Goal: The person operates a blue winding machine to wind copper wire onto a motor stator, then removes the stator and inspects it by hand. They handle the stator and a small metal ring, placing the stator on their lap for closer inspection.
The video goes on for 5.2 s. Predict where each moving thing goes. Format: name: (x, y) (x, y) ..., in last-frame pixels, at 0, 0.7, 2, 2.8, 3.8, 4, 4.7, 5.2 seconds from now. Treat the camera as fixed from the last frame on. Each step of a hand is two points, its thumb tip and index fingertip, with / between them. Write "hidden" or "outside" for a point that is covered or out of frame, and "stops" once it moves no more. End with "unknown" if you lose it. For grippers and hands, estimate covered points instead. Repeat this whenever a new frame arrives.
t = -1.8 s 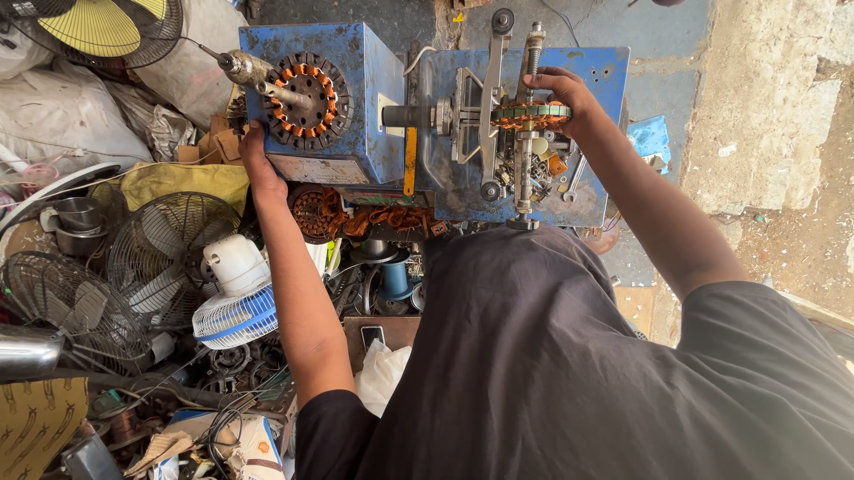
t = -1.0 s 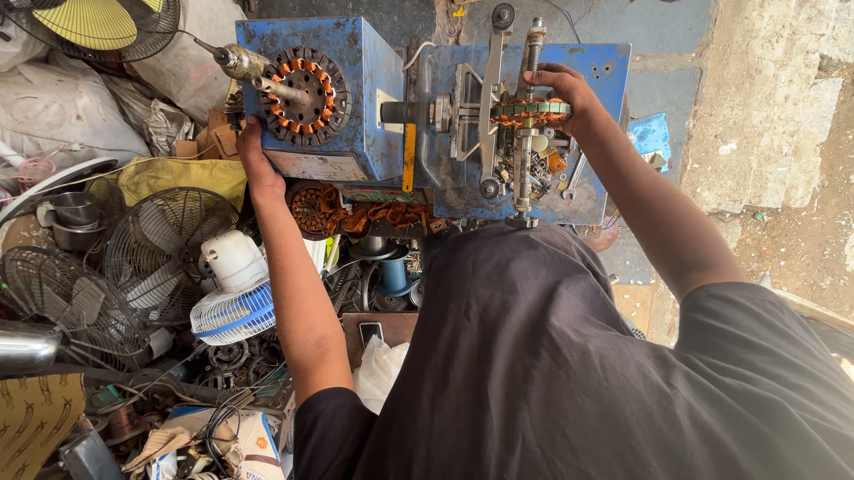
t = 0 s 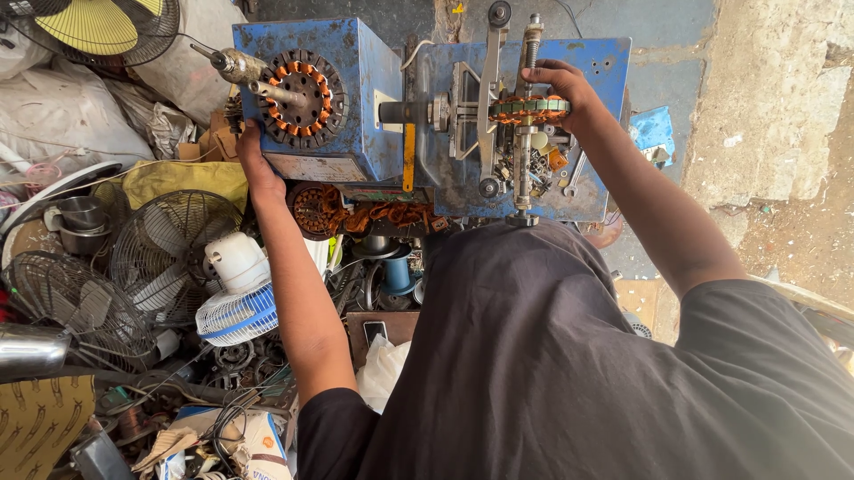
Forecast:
green stator with copper windings: (530, 109) (529, 108) (537, 110) (536, 99) (534, 97) (530, 98) (543, 93) (533, 90)
left hand: (249, 126)/(265, 122) (248, 125)/(264, 119) (251, 120)/(266, 118) (419, 179)/(405, 154) (500, 134)/(488, 78) (497, 126)/(494, 76) (549, 50)/(533, 52) (534, 131)/(529, 117)
right hand: (526, 74)/(530, 65) (526, 73)/(528, 64) (541, 65)/(548, 56) (514, 126)/(540, 114) (533, 114)/(556, 76) (514, 112)/(525, 78) (554, 95)/(565, 64) (551, 94)/(549, 77)

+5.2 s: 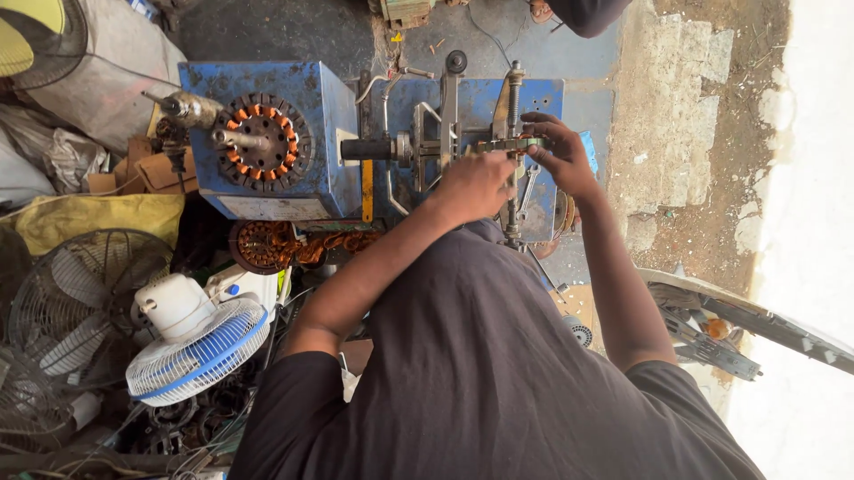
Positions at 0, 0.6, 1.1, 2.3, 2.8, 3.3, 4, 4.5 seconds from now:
green stator with copper windings: (510, 144) (518, 141) (515, 149) (495, 148) (484, 150) (483, 155) (497, 150) (497, 153)
left hand: (515, 184)/(509, 170) (494, 179)/(483, 177) (503, 104)/(492, 100) (490, 61)/(485, 52) (484, 55)/(484, 54) (497, 63)/(494, 47) (163, 172)/(180, 171) (298, 252)/(283, 246)
right hand: (528, 149)/(523, 132) (510, 173)/(513, 158) (495, 183)/(506, 160) (518, 132)/(511, 125) (485, 151)/(480, 143) (500, 124)/(486, 110) (517, 92)/(499, 99) (485, 129)/(494, 103)

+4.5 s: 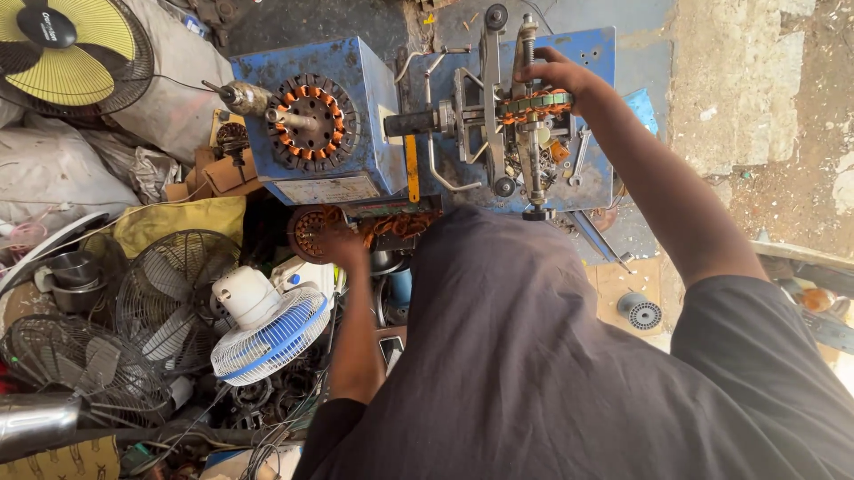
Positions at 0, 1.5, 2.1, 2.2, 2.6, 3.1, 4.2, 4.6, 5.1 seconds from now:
left hand: (349, 230)/(335, 226) (285, 218)/(282, 217) (260, 155)/(268, 144) stops

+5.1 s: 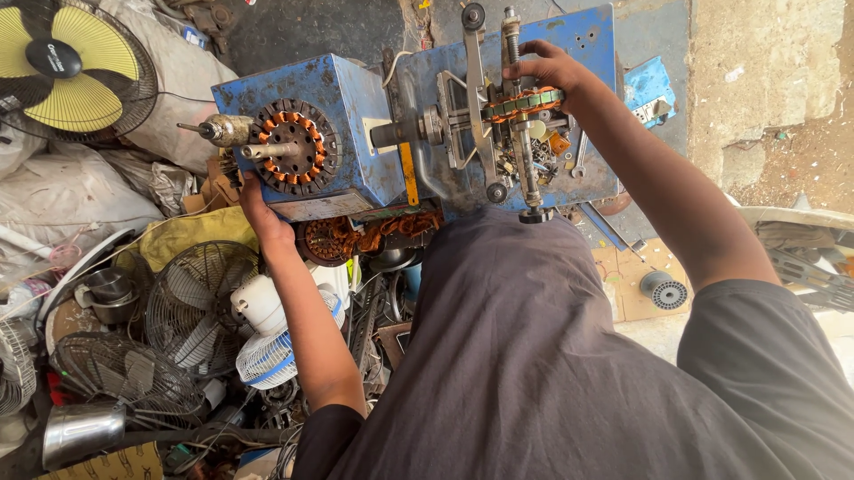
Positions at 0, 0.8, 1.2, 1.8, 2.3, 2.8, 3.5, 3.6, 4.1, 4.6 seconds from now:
left hand: (248, 175)/(259, 161) (232, 198)/(241, 187) (247, 176)/(257, 167) (243, 168)/(260, 161) (243, 167)/(258, 155) stops

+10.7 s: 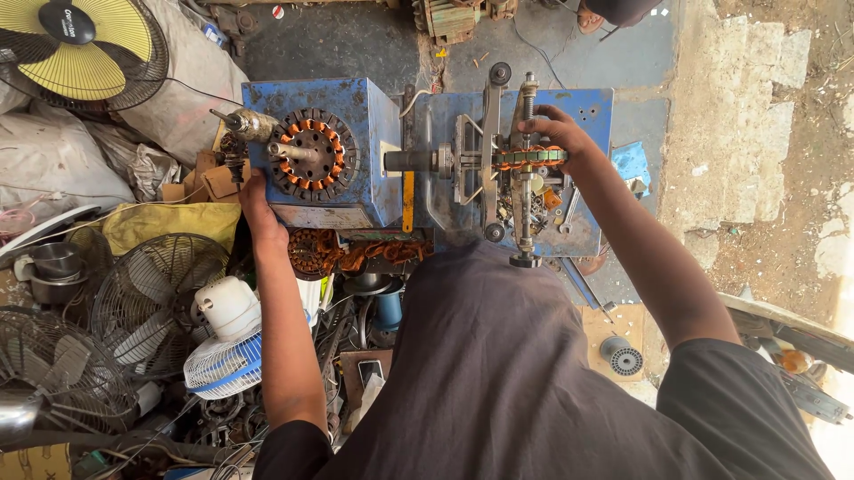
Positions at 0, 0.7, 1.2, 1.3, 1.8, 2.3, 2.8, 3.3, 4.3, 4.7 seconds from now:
green stator with copper windings: (530, 157) (530, 157) (530, 158) (530, 159) (531, 156) (532, 156) (535, 153) (559, 153) (568, 133) (566, 136)
left hand: (255, 174)/(267, 182) (256, 173)/(271, 178) (256, 173)/(271, 177) (255, 172)/(271, 177) (256, 172)/(270, 173) (252, 173)/(266, 172) (340, 224)/(338, 228) (550, 112)/(540, 103) (549, 134)/(538, 133) (565, 121)/(556, 106)
right hand: (524, 127)/(531, 109) (524, 127)/(530, 110) (523, 128)/(531, 110) (524, 128)/(531, 110) (523, 127)/(532, 108) (560, 134)/(572, 123) (515, 168)/(555, 127) (579, 162)/(597, 135) (557, 166)/(564, 141) (554, 172)/(565, 142)

